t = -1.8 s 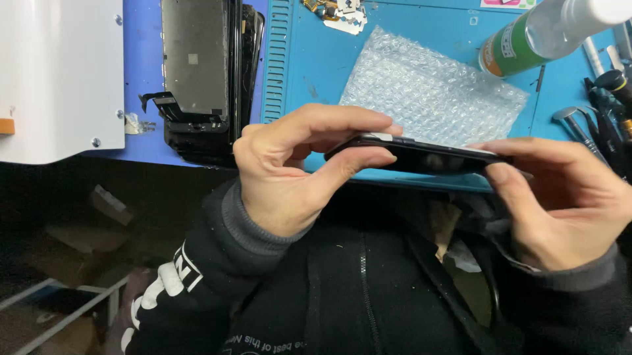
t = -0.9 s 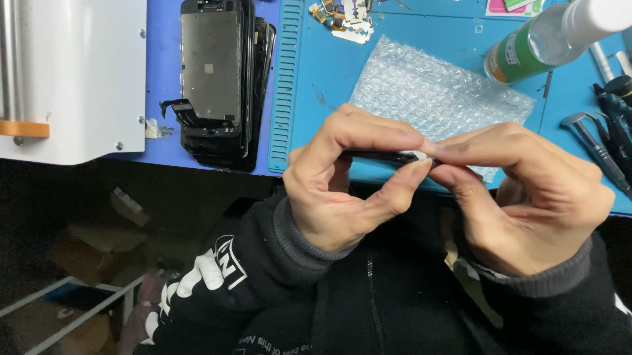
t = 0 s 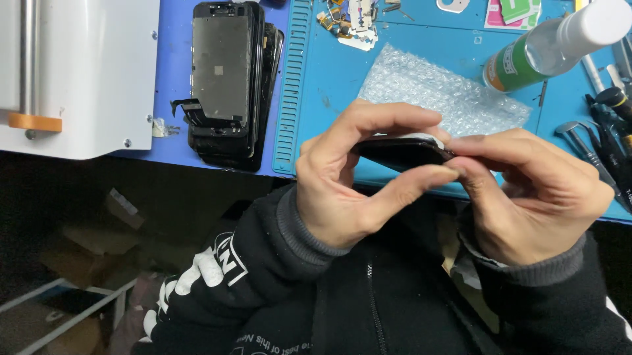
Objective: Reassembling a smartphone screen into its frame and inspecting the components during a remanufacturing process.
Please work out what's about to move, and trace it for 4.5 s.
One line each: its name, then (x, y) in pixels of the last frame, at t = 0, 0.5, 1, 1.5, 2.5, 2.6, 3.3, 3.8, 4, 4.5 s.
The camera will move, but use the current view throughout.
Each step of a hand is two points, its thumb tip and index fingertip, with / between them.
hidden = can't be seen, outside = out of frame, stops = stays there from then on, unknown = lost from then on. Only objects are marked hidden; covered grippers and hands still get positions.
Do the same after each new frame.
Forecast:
smartphone with black screen and white back: (403, 151) (395, 150) (392, 148) (389, 150) (454, 165) (455, 163) (455, 145) (443, 137) (446, 153) (429, 169)
left hand: (438, 176)/(421, 127) (417, 148)/(412, 141) (374, 131)/(376, 126) (380, 143)/(364, 97) (430, 163)/(437, 148) (431, 164)/(438, 149) (409, 151)/(419, 136) (417, 147)/(424, 122) (421, 163)/(420, 150) (417, 173)/(421, 160)
right hand: (454, 154)/(463, 139) (448, 156)/(458, 138) (450, 162)/(449, 140) (438, 159)/(441, 140) (494, 166)/(506, 152) (490, 161)/(497, 153) (503, 141)/(509, 131) (453, 140)/(472, 126) (448, 159)/(468, 141) (431, 175)/(454, 153)

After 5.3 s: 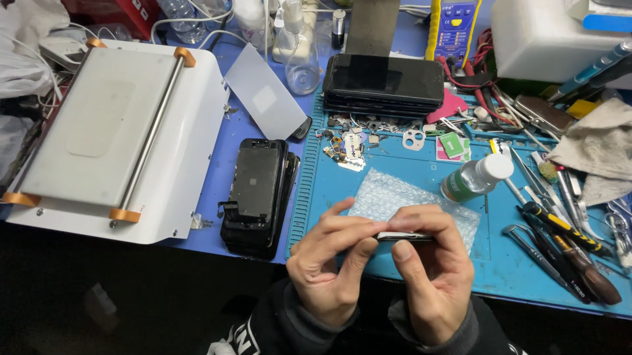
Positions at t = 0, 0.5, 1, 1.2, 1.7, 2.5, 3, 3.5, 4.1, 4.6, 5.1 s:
smartphone with black screen and white back: (395, 239) (371, 238) (375, 248) (378, 242) (375, 244) (376, 238) (378, 234) (377, 226) (374, 227) (370, 237) (373, 236)
left hand: (375, 237)/(377, 224) (347, 239)/(341, 233) (353, 244)/(347, 240) (353, 242)/(346, 236) (348, 245)/(341, 238) (348, 244)/(343, 233) (346, 233)/(344, 233) (342, 231)/(346, 230) (352, 232)/(348, 225) (353, 234)/(351, 226) (372, 235)/(362, 225)
right hand: (397, 245)/(402, 226) (367, 241)/(376, 231) (372, 250)/(380, 239) (376, 245)/(382, 234) (370, 246)/(380, 234) (369, 241)/(381, 230) (374, 232)/(385, 230) (387, 228)/(393, 223) (405, 232)/(390, 221) (399, 249)/(391, 243) (400, 248)/(388, 240)

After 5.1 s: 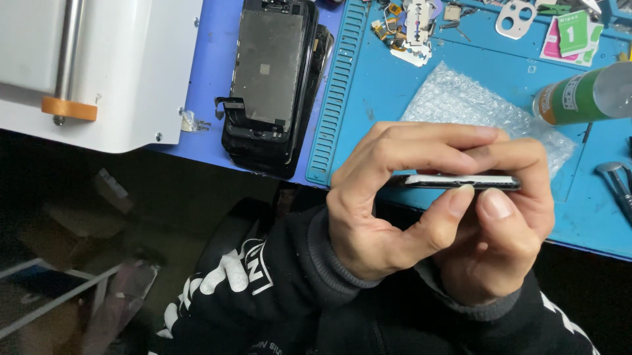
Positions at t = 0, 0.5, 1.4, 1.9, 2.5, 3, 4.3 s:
smartphone with black screen and white back: (456, 182) (459, 181) (440, 195) (437, 199) (429, 199) (431, 202) (441, 174)
left hand: (467, 188)/(454, 170) (477, 190)/(462, 170) (503, 205)/(500, 181) (506, 203)/(507, 189) (486, 205)/(485, 188) (496, 215)/(494, 196) (496, 187)/(478, 169)
right hand: (496, 205)/(469, 183) (530, 205)/(465, 184) (506, 202)/(441, 164) (500, 206)/(444, 166) (486, 205)/(440, 175) (475, 209)/(443, 179) (508, 183)/(449, 155)

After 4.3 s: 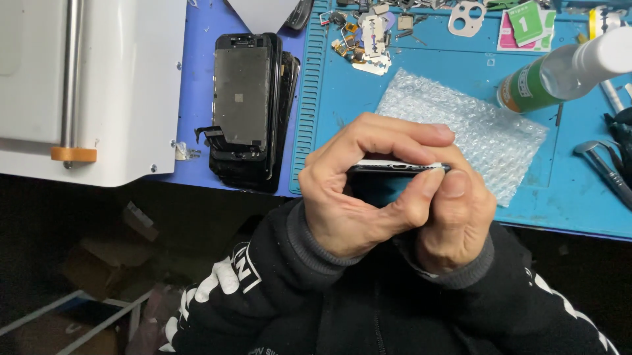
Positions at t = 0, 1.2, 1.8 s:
smartphone with black screen and white back: (395, 173) (402, 164) (394, 160)
left hand: (437, 180)/(419, 165) (425, 159)/(403, 142) (410, 162)/(387, 141)
right hand: (458, 174)/(411, 153) outside outside

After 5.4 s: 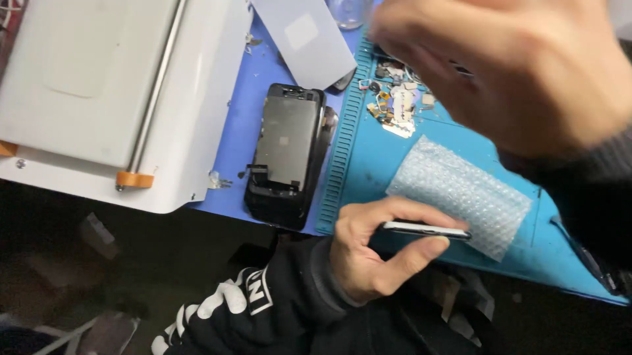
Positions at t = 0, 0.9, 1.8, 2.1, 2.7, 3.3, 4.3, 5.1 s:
smartphone with black screen and white back: (425, 231) (449, 201) (437, 222) (444, 230) (449, 197) (517, 230) stops
left hand: (444, 245)/(444, 235) (467, 202)/(438, 187) (450, 223)/(425, 207) (455, 234)/(435, 209) (461, 202)/(442, 189) (530, 235)/(524, 231) (521, 221)/(520, 235) (522, 215)/(522, 228)
right hand: (403, 55)/(389, 34) outside outside outside outside (546, 250)/(568, 230) (558, 260)/(573, 238) (547, 254)/(566, 228)

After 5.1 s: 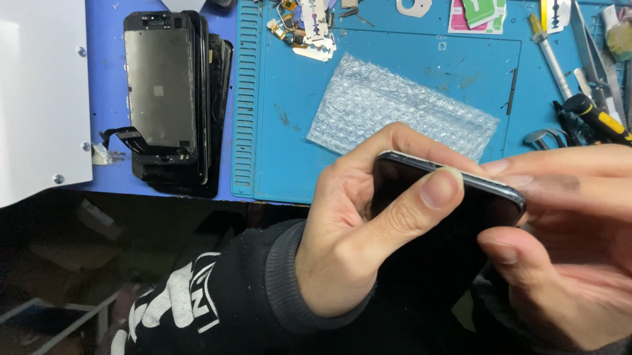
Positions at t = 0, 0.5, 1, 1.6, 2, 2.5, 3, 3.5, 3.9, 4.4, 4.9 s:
smartphone with black screen and white back: (450, 195) (389, 159) (375, 175) (375, 186) (376, 187) (378, 185) (380, 188) (381, 186) stops
yellow and black screwdriver: (602, 120) (602, 120) (602, 120) outside outside outside outside outside stops
gray precision screwdriver: (541, 142) (541, 142) (541, 142) (541, 142) outside (607, 186) stops
left hand: (446, 178)/(459, 192) (413, 165)/(384, 148) (399, 173)/(365, 158) (404, 183)/(368, 163) (404, 185)/(371, 166) (409, 186)/(373, 165) (408, 187)/(374, 164) (410, 183)/(372, 163) (409, 184)/(370, 162) (417, 185)/(375, 166) (420, 180)/(376, 161)
right hand: (492, 227)/(529, 184) outside outside outside (629, 165)/outside outside outside outside outside outside outside

